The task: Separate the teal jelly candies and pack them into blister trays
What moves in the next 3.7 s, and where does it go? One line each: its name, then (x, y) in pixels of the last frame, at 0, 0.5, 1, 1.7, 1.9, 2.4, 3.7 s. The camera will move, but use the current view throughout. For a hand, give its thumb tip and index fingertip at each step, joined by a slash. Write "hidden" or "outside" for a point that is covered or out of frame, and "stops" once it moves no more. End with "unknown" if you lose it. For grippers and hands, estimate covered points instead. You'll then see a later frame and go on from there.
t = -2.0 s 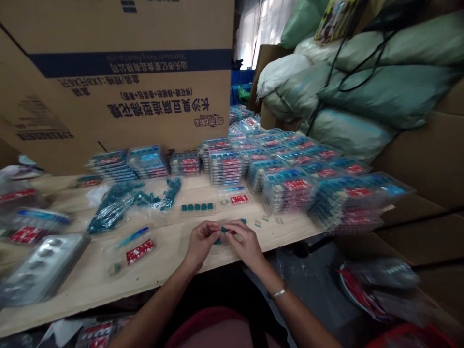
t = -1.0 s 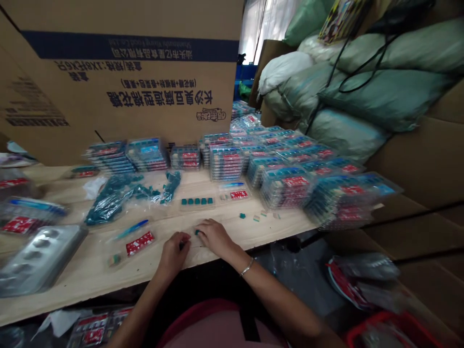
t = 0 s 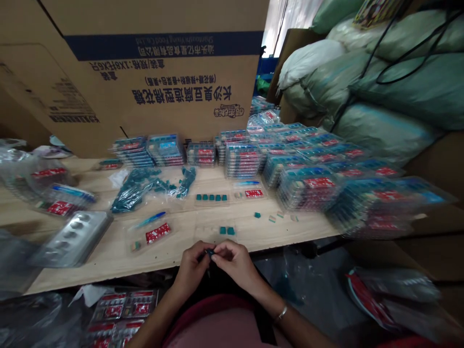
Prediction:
teal jelly candy: (210, 252) (214, 249) (218, 249) (218, 255) (216, 226) (216, 234) (218, 229)
left hand: (211, 254)/(217, 251) (212, 252)/(216, 253) (214, 256)/(217, 261) (214, 256)/(216, 261) (206, 240)/(206, 239) (202, 240)/(203, 237) (224, 233)/(226, 231)
right hand: (212, 257)/(213, 255) (216, 249)/(212, 247) (222, 256)/(212, 246) (218, 255)/(217, 249) (215, 234)/(214, 234) (220, 238)/(219, 239) (315, 253)/(312, 261)

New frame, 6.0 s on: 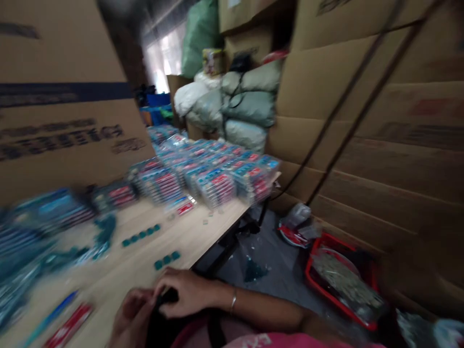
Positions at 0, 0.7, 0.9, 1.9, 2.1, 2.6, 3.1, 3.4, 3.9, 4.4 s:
clear blister tray for teal candies: (160, 268) (154, 280) (160, 267) (159, 269) (159, 269) (159, 269) (166, 274) (170, 270) (175, 273) (192, 269)
clear tray with red packet and blue fork: (58, 324) (58, 324) (58, 324) (58, 324) (58, 324) (58, 324) (58, 324) (58, 324) (59, 339) (117, 309)
teal jelly candy: (159, 265) (159, 265) (159, 265) (159, 265) (159, 265) (159, 265) (159, 265) (159, 265) (171, 271) (187, 268)
teal jelly candy: (161, 301) (131, 282) (125, 275) (125, 275) (125, 275) (125, 275) (125, 275) (125, 275) (141, 276) (155, 275)
teal jelly candy: hidden hidden hidden (146, 278) (155, 294) (144, 275) (153, 281) (153, 281) (159, 283) (177, 277)
left hand: (157, 299)/(147, 299) (142, 298)/(147, 289) (92, 255)/(98, 254) (133, 279)/(136, 276) (153, 297)/(149, 301) (145, 303)/(150, 290) (154, 312)/(158, 299) (140, 268)/(140, 255) (96, 343)/(90, 328) (113, 339)/(101, 324)
right hand: (161, 313)/(157, 304) (152, 275)/(146, 280) (171, 255)/(167, 255) (162, 274)/(160, 273) (150, 302)/(156, 298) (148, 275)/(139, 280) (177, 262)/(172, 265) (186, 273)/(178, 262) (194, 271)/(184, 265) (209, 265)/(198, 261)

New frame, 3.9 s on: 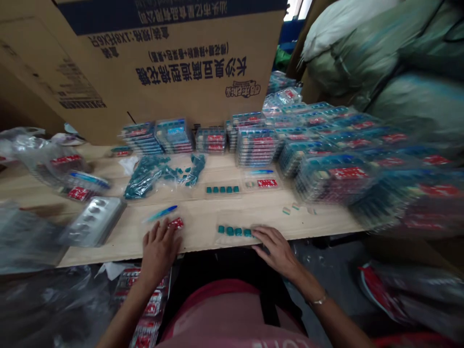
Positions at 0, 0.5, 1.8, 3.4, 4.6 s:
clear blister tray for teal candies: (238, 233) (255, 241) (194, 223) (262, 206) (263, 208)
clear tray with red packet and blue fork: (164, 222) (197, 233) (193, 235) (261, 215) (262, 216)
clear tray with red packet and blue fork: hidden hidden (74, 192) (85, 179) (177, 221)
teal jelly candy: (239, 231) (256, 241) (193, 222) (261, 204) hidden
teal jelly candy: (230, 231) (246, 241) (181, 227) (252, 199) hidden
teal jelly candy: (221, 229) (237, 236) (179, 225) (247, 198) hidden
left hand: (178, 238)/(177, 226) (190, 247)/(185, 233) (175, 225)/(173, 219) (92, 186)/(84, 193) (202, 226)/(201, 222)
right hand: (258, 246)/(251, 234) (276, 252)/(268, 242) (211, 216)/(208, 205) (232, 210)/(223, 211) (224, 198)/(221, 202)

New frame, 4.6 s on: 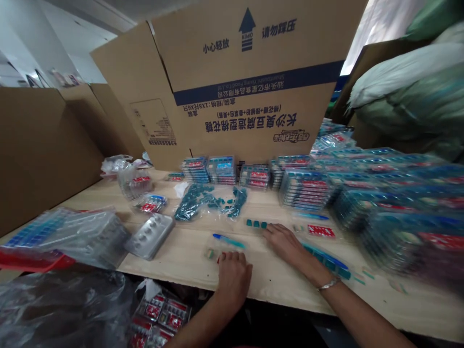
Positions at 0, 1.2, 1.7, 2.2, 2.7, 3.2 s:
clear blister tray for teal candies: (324, 261) (324, 261) (324, 261) (319, 260) (314, 260) (313, 217)
clear blister tray with five teal candies: (264, 226) (232, 243) (249, 266) (319, 252) (310, 252) (311, 211)
clear tray with red packet and blue fork: (324, 270) (324, 270) (324, 270) (321, 270) (317, 271) (314, 224)
clear tray with red packet and blue fork: (226, 250) (233, 257) (257, 281) (323, 265) (318, 265) (314, 219)
left hand: (245, 263)/(243, 258) (212, 244)/(210, 242) (227, 256)/(223, 251) (292, 252)/(286, 244) (296, 257)/(284, 243) (306, 215)/(296, 211)
right hand: (269, 236)/(266, 240) (239, 246)/(235, 237) (269, 307)/(262, 257) (336, 293)/(319, 244) (339, 296)/(305, 238) (331, 236)/(315, 204)

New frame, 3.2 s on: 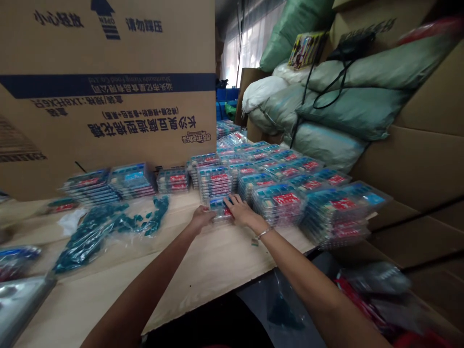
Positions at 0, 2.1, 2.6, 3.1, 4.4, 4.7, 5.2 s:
stack of empty clear blister trays: (18, 309) (8, 332) (10, 323) (115, 318) (171, 277) (149, 286) (112, 293)
empty clear blister tray: hidden hidden hidden hidden hidden (126, 266) (176, 274)
left hand: (217, 211)/(210, 209) outside (15, 334)/outside outside/(102, 347) (184, 294)/(183, 283) (119, 281)/(130, 272) (165, 304)/(167, 292)

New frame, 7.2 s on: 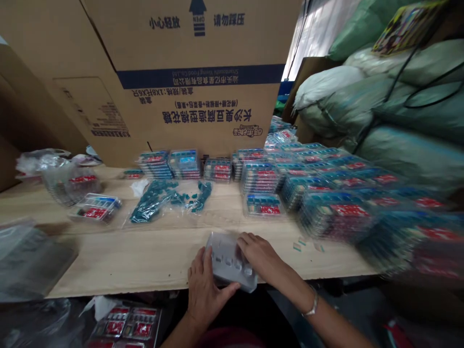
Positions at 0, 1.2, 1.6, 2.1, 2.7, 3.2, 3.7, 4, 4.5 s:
stack of empty clear blister trays: (232, 262) (233, 259) (234, 261) (239, 266) (239, 263) (236, 264) (236, 260) (240, 263) (243, 282)
empty clear blister tray: hidden hidden hidden hidden (226, 249) (79, 274) (107, 261) (108, 261) hidden
left hand: (234, 279)/(210, 247) (223, 278)/(218, 249) (225, 280)/(219, 252) (229, 287)/(219, 254) (225, 286)/(217, 253) (100, 264)/(84, 256) (124, 261)/(115, 254) (211, 286)/(209, 253) (219, 289)/(224, 289)
right hand: (242, 246)/(238, 248) (237, 241)/(233, 239) (240, 249)/(237, 247) (246, 248)/(239, 250) (241, 234)/(240, 238) (240, 246)/(235, 239) (239, 245)/(237, 246) (237, 237)/(237, 241) (262, 215)/(263, 219)

